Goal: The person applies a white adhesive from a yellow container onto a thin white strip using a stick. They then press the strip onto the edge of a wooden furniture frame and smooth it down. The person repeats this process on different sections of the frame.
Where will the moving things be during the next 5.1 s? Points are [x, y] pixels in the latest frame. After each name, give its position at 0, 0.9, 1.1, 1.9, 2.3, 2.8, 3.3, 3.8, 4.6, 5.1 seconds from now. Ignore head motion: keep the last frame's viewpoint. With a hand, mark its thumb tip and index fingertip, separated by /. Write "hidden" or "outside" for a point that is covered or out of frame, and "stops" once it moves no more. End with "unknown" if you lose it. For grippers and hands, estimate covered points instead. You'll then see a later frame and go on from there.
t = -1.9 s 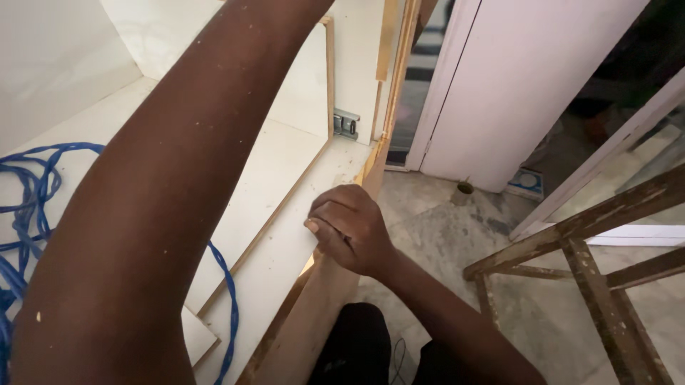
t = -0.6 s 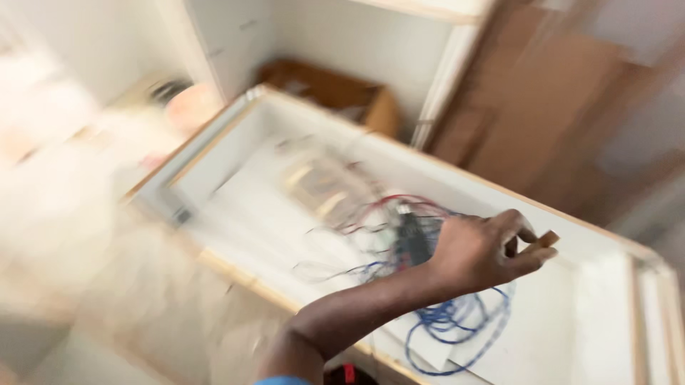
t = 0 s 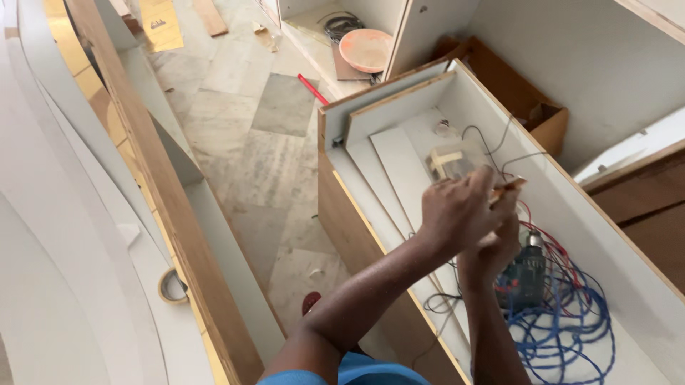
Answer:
thin gold strip with white back: [507, 188] [360, 109] [342, 101] [336, 89] [336, 87] [338, 86] [362, 78] [364, 76] [363, 74] [352, 71]
thin gold strip with white back: hidden hidden hidden hidden hidden hidden [321, 51] [319, 50] [321, 78] [293, 86]
left hand: [514, 192]/[488, 192] [317, 135]/[308, 123] [318, 111]/[313, 92] [318, 90]/[311, 58] [321, 86]/[317, 58] [322, 78]/[319, 60] [327, 63]/[323, 58] [325, 66]/[323, 56] [334, 95]/[332, 85] [300, 105]/[297, 107]
right hand: [468, 209]/[493, 209] [352, 115]/[361, 114] [336, 115]/[344, 111] [329, 102]/[336, 99] [328, 101]/[335, 97] [331, 102]/[338, 96] [342, 98]/[352, 96] [345, 96]/[353, 94] [348, 87]/[356, 86] [337, 83]/[345, 81]

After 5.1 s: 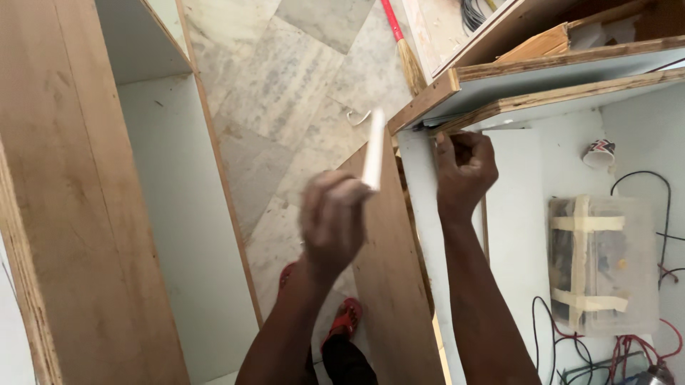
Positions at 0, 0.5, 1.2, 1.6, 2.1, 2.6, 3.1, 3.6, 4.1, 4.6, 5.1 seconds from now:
thin gold strip with white back: [474, 129] [449, 110] [449, 106] [448, 107] [445, 111] [440, 114] [442, 114] [441, 118] hidden hidden hidden
thin gold strip with white back: [375, 150] [318, 138] [312, 142] [312, 143] [313, 141] [315, 140] [318, 139] [326, 143] [560, 357] outside outside
left hand: [370, 185]/[364, 189] [311, 164]/[303, 173] [306, 167]/[299, 174] [305, 167]/[297, 175] [307, 168]/[302, 171] [312, 168]/[306, 170] [317, 165]/[309, 169] [324, 167]/[317, 171] [593, 207]/[590, 202] outside outside
right hand: [441, 134]/[455, 137] [426, 116]/[439, 120] [422, 113]/[436, 118] [424, 113]/[436, 119] [426, 113]/[436, 115] [402, 126]/[416, 124] [399, 129]/[413, 128] [400, 136]/[417, 130] [513, 249]/[526, 242] outside outside

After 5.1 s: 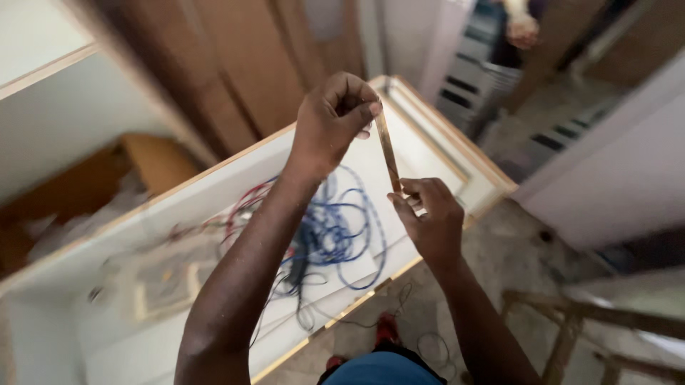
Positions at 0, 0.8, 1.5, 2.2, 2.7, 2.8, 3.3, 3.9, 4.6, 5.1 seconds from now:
thin gold strip with white back: [387, 150] [519, 208] hidden hidden hidden hidden [499, 209] [508, 205] stops
left hand: [375, 103]/[369, 103] [526, 196]/[524, 193] [503, 201]/[500, 198] [506, 198]/[507, 191] [508, 197]/[509, 191] [507, 197]/[509, 192] [511, 195]/[512, 190] [521, 191]/[524, 187] stops
right hand: [389, 194]/[402, 182] [496, 218]/[502, 222] [486, 220]/[489, 220] [486, 220]/[489, 220] [486, 220]/[489, 221] [486, 220]/[489, 220] [487, 219]/[492, 220] [496, 219]/[499, 217] [496, 216]/[500, 215] [493, 213]/[501, 214]

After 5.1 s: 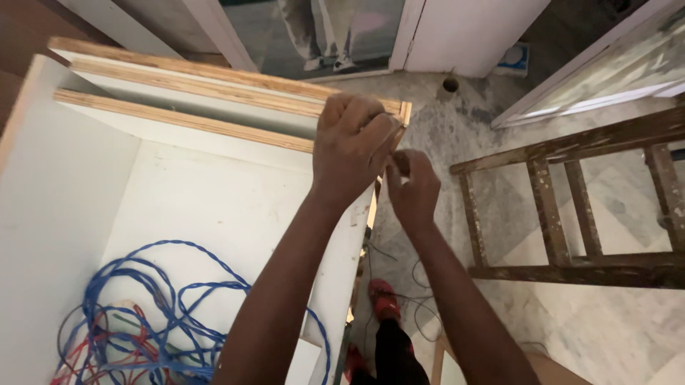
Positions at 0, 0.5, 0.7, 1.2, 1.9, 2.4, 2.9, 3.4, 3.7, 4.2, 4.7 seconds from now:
thin gold strip with white back: [395, 143] [400, 133] [395, 127] [454, 200] outside outside outside outside outside outside outside
left hand: [398, 129]/[393, 126] [387, 124]/[391, 101] [383, 123]/[388, 98] [371, 112]/[375, 85] outside outside outside outside outside outside outside
right hand: [386, 161]/[397, 156] [391, 135]/[407, 141] [387, 128]/[402, 137] [466, 192]/[484, 192] outside unknown

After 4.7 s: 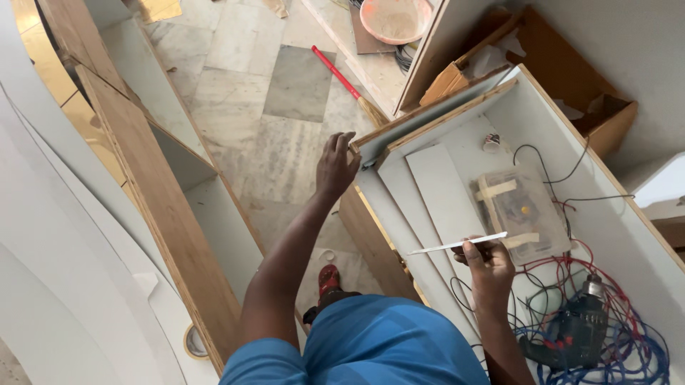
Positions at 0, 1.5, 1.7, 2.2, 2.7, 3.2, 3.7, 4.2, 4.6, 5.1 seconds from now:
thin gold strip with white back: [458, 244] [415, 217] [418, 217] [432, 214] [430, 212] [447, 186] [447, 175] [380, 94] stops
left hand: [358, 156]/[353, 138] [366, 147]/[355, 152] [367, 146]/[356, 151] [355, 148]/[347, 153] [350, 147]/[346, 147] [350, 157]/[343, 143] [366, 147]/[361, 132] [350, 130]/[341, 112] [334, 96]/[322, 72] [323, 97]/[311, 83]
right hand: [468, 243]/[470, 239] [426, 221]/[429, 217] [428, 219]/[430, 215] [446, 216]/[445, 211] [446, 215]/[445, 209] [459, 188]/[459, 184] [463, 172]/[461, 172] [355, 151]/[357, 153] [347, 127]/[342, 127] [331, 111]/[328, 110]

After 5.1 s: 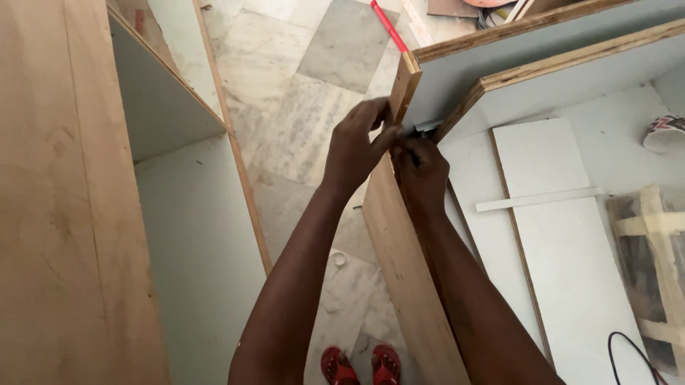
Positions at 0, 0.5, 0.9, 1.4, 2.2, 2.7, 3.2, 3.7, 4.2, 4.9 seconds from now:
thin gold strip with white back: [407, 98] [390, 81] [388, 66] [387, 68] [397, 61] [398, 69] [401, 66] [401, 73] [405, 72] [403, 63]
left hand: [398, 128]/[388, 102] [376, 122]/[371, 102] [363, 113]/[365, 93] [366, 113]/[366, 96] [379, 116]/[371, 98] [379, 118]/[371, 98] [376, 118]/[371, 99] [377, 122]/[373, 103] [386, 128]/[376, 110] [383, 126]/[371, 108]
right hand: [400, 151]/[395, 147] [391, 127]/[384, 117] [391, 122]/[379, 112] [389, 123]/[377, 115] [392, 107]/[392, 90] [402, 97]/[398, 84] [374, 94]/[393, 90] [383, 98]/[401, 81] [398, 66]/[412, 73] [394, 62]/[408, 64]

